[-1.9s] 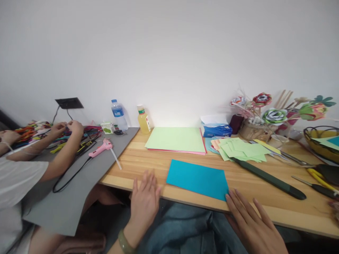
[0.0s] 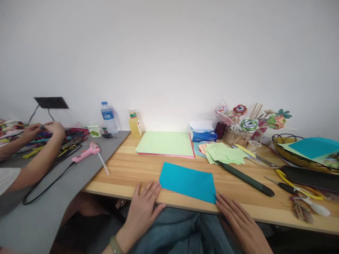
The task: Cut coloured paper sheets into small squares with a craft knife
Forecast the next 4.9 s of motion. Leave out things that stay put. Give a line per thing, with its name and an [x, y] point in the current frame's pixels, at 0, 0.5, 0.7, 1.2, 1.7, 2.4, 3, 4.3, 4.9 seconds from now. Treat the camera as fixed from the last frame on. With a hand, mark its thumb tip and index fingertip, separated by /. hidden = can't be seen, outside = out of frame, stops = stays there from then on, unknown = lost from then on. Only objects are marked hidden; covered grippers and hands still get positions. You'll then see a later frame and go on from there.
blue paper sheet: [188, 182] [197, 200] [190, 191] [186, 186] [186, 187] stops
left hand: [164, 203]/[162, 186] [186, 207]/[192, 206] [182, 205]/[188, 206] [176, 199]/[179, 197] [182, 210]/[187, 204] [183, 206]/[180, 193] [182, 205]/[180, 192] [184, 204]/[176, 186] [184, 206]/[176, 186]
right hand: [221, 216]/[213, 204] [214, 235]/[204, 223] [212, 207]/[211, 188] [198, 181]/[196, 178] [192, 180]/[189, 175] [188, 184]/[182, 177] stops

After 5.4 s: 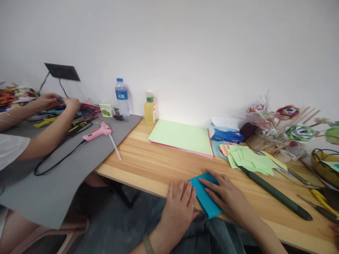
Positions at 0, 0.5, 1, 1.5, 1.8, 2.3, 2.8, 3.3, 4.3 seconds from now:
left hand: [201, 210]/[195, 188] [203, 208]/[196, 189] [203, 206]/[196, 188] [203, 206]/[196, 189] [203, 206]/[195, 188] [202, 206]/[195, 188] [203, 205]/[195, 187] [203, 211]/[195, 189] [193, 208]/[196, 187]
right hand: [207, 188]/[199, 179] [208, 190]/[200, 181] [207, 190]/[199, 180] [207, 190]/[199, 179] [207, 190]/[199, 179] [207, 190]/[198, 178] [207, 189]/[199, 178] [217, 186]/[213, 175] [219, 218]/[206, 198]

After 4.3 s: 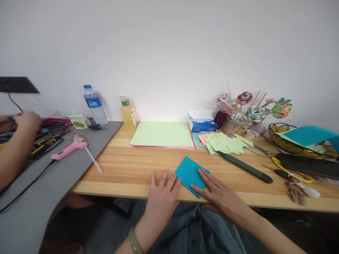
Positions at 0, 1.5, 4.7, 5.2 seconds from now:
blue paper sheet: [192, 176] [192, 176] [182, 173] [182, 173]
dark green craft knife: [246, 167] [246, 167] hidden [220, 214]
left hand: [180, 200]/[181, 179] [182, 200]/[181, 180] [195, 170]/[194, 157] [195, 171]/[193, 157]
right hand: [205, 201]/[191, 186] [211, 192]/[206, 171] unknown

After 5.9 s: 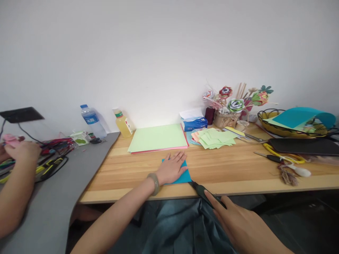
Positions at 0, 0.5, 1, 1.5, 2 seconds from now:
dark green craft knife: [214, 201] [214, 200] [211, 193] [209, 189] [206, 182]
right hand: [223, 210]/[206, 192] [217, 203]/[204, 187] [211, 194]/[201, 179] [209, 188]/[199, 174] [205, 180]/[197, 167]

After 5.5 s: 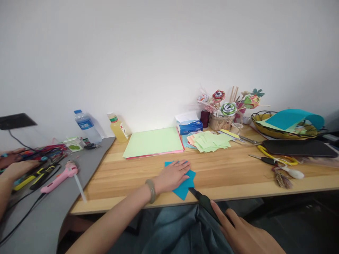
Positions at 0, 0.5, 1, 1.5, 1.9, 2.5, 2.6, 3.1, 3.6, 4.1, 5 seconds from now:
blue paper piece: [180, 174] [180, 174] [179, 174] [179, 174] [179, 174] [179, 174] [179, 174] [179, 174] [179, 174] [180, 174] [227, 134]
dark green craft knife: hidden hidden hidden [214, 208] [213, 202] [210, 193] [210, 193] [210, 193] [206, 185] [216, 167] [227, 169]
left hand: [190, 177]/[193, 167] [194, 177]/[193, 163] [193, 177]/[193, 163] [190, 174]/[192, 163] [189, 173]/[188, 160] [189, 173]/[187, 159] [189, 173]/[187, 158] [189, 173]/[187, 160] [189, 172]/[186, 160] [187, 175]/[186, 160] [180, 191]/[182, 178]

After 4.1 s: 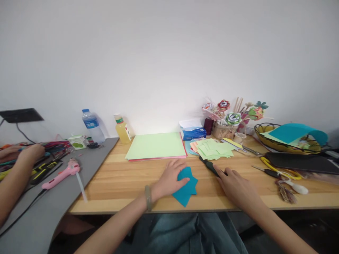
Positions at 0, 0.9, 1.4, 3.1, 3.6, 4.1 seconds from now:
blue paper sheet: [184, 191] [183, 185] [180, 188] [179, 179] [179, 179] [180, 177]
blue paper piece: [183, 180] [231, 142] [234, 156] [239, 161] stops
dark green craft knife: [219, 175] [229, 178] [229, 178] hidden [221, 214] hidden
left hand: [189, 181]/[188, 166] [182, 197]/[185, 183] [184, 215]/[184, 192] [182, 194]/[183, 188] [182, 191]/[182, 189] [187, 180]/[191, 169]
right hand: [220, 176]/[215, 165] [242, 152]/[239, 148] [244, 168]/[241, 160] unknown

